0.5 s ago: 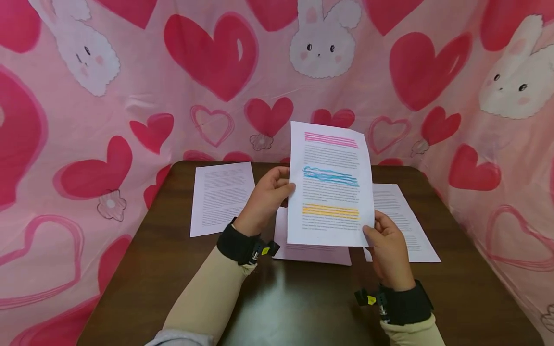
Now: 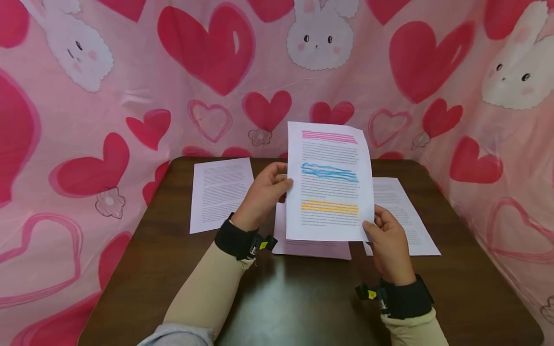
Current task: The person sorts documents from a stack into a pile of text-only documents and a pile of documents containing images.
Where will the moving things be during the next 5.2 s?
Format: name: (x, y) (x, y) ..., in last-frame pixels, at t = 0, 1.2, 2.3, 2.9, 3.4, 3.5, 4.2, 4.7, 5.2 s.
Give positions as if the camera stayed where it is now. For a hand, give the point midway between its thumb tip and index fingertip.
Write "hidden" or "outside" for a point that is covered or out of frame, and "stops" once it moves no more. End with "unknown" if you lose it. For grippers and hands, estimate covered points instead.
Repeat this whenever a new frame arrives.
sheet with pink, blue and orange highlights: (330, 183) (324, 184) (316, 201) (314, 204) (312, 205) (312, 206) (310, 211) stops
left hand: (288, 173) (283, 173) (271, 164) (270, 163) (271, 163) (271, 163) (272, 163) (272, 163) (262, 164)
right hand: (364, 212) (360, 214) (349, 226) (347, 228) (345, 228) (344, 228) (342, 228) (344, 226) (351, 225)

